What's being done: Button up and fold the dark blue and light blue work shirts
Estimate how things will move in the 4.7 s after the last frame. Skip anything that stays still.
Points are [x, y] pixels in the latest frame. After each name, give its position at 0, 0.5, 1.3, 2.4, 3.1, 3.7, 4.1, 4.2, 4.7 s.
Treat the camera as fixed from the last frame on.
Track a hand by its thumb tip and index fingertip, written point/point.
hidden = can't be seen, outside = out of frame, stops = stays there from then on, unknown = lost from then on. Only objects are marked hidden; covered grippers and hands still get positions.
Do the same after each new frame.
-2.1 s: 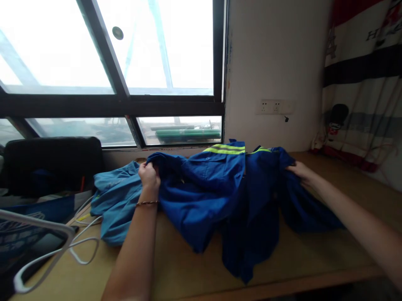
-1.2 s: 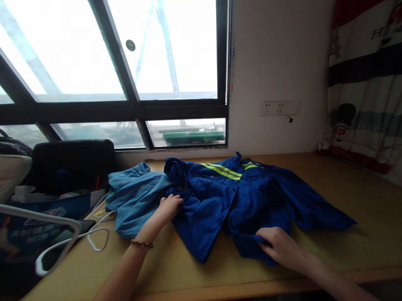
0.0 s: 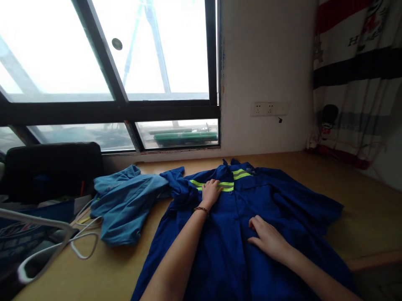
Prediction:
left hand: [222, 188]/[220, 183] [205, 181]/[206, 180] [224, 189]/[225, 187] [226, 185]/[223, 184] [225, 184]/[223, 184] [224, 184]/[221, 186] [223, 184]/[219, 182] [223, 185]/[219, 182] [225, 187]/[219, 182]
right hand: [252, 239]/[252, 234] [272, 265]/[272, 258] [228, 194]/[229, 192] [230, 185]/[226, 183] [230, 186]/[225, 184] [228, 191]/[222, 189] [230, 187]/[224, 186] [231, 186]/[225, 183] [230, 187]/[224, 182]

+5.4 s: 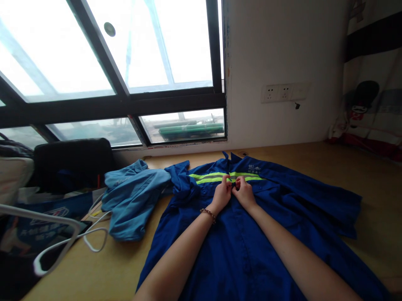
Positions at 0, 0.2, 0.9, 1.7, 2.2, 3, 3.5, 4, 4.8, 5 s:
dark blue work shirt with reflective stripes: [242, 230] [241, 230] [237, 217] [242, 220] [240, 221] stops
left hand: [231, 188]/[233, 178] [231, 187]/[231, 177] [226, 172]/[225, 164] [229, 196]/[231, 192] [230, 190]/[228, 190] [231, 192]/[230, 189] [230, 190]/[225, 190] [228, 189]/[223, 188] [232, 194]/[228, 185] [231, 193]/[226, 181]
right hand: [236, 187]/[235, 181] [239, 184]/[239, 179] [230, 195]/[232, 194] [244, 185]/[239, 187] [238, 186]/[233, 186] [233, 190]/[233, 190] [231, 193]/[232, 193] [229, 193]/[233, 191] [233, 188]/[235, 193] [235, 186]/[236, 192]

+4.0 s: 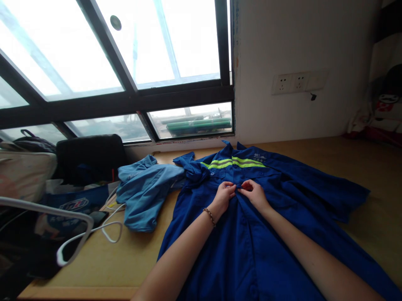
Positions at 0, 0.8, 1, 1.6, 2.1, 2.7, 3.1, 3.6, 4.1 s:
dark blue work shirt with reflective stripes: [249, 219] [249, 219] [250, 220] [245, 213] [244, 211] [245, 215] stops
left hand: [237, 186]/[232, 184] [242, 190]/[237, 181] [240, 189]/[235, 177] [234, 175]/[233, 166] [236, 174]/[238, 168] [235, 202]/[236, 198] [236, 200]/[234, 200] [235, 199]/[236, 197] [237, 202]/[239, 200]
right hand: [238, 189]/[242, 187] [242, 184]/[244, 189] [244, 182]/[245, 188] [245, 202]/[245, 197] [243, 196]/[246, 196] [241, 203]/[247, 201] [245, 203]/[248, 204] [247, 192]/[248, 195] [244, 202]/[241, 194]

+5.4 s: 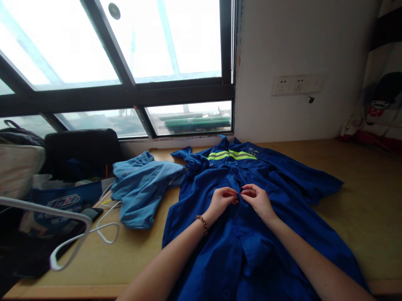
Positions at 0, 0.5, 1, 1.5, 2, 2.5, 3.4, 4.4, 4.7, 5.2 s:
dark blue work shirt with reflective stripes: [242, 214] [242, 213] [242, 213] [242, 214] [242, 213] [241, 201] [244, 201] [243, 204] stops
left hand: [239, 198]/[238, 195] [239, 195]/[236, 195] [236, 194]/[232, 194] [240, 196]/[233, 193] [236, 196]/[236, 191] [231, 179]/[235, 173] [234, 212]/[238, 207] [237, 207]/[234, 205] [236, 204]/[235, 203] [235, 207]/[232, 206]
right hand: [242, 195]/[243, 189] [242, 198]/[238, 192] [239, 197]/[241, 191] [241, 192]/[242, 191] [245, 190]/[243, 191] [244, 175]/[241, 176] [239, 223]/[244, 215] [245, 201]/[241, 204] [241, 199]/[235, 201] [237, 200]/[232, 198]

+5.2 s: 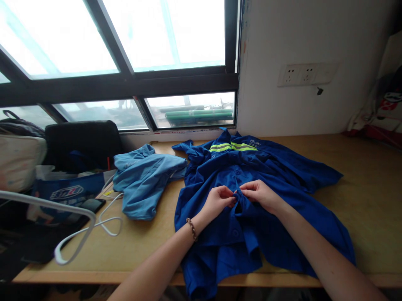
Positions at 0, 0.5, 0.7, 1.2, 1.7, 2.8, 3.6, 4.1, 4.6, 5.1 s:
left hand: [237, 200]/[234, 199] [236, 200]/[233, 198] [235, 195]/[232, 194] [236, 196]/[233, 195] [234, 194]/[228, 191] [234, 194]/[227, 188] [240, 214]/[235, 212] [238, 227]/[236, 219] [238, 224]/[238, 220] [245, 219]/[243, 219]
right hand: [240, 193]/[235, 192] [236, 198]/[232, 198] [238, 193]/[234, 192] [237, 193]/[236, 192] [233, 197]/[235, 197] [237, 187]/[242, 199] [242, 215]/[239, 205] [249, 192]/[248, 187] [254, 188]/[253, 183] [248, 188]/[252, 186]

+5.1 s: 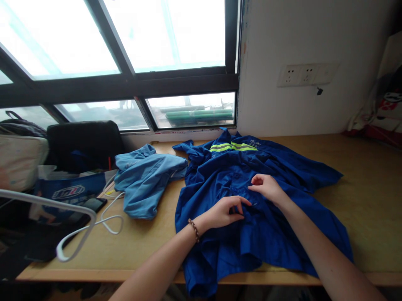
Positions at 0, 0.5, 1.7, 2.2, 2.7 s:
left hand: [245, 217]/[243, 217] [241, 201]/[239, 201] [240, 200]/[236, 202] [234, 203]/[234, 203] [234, 203]/[233, 199]
right hand: [249, 188]/[252, 185] [243, 194]/[244, 191] [239, 204]/[239, 201] [238, 205]/[242, 209] [238, 202]/[242, 206]

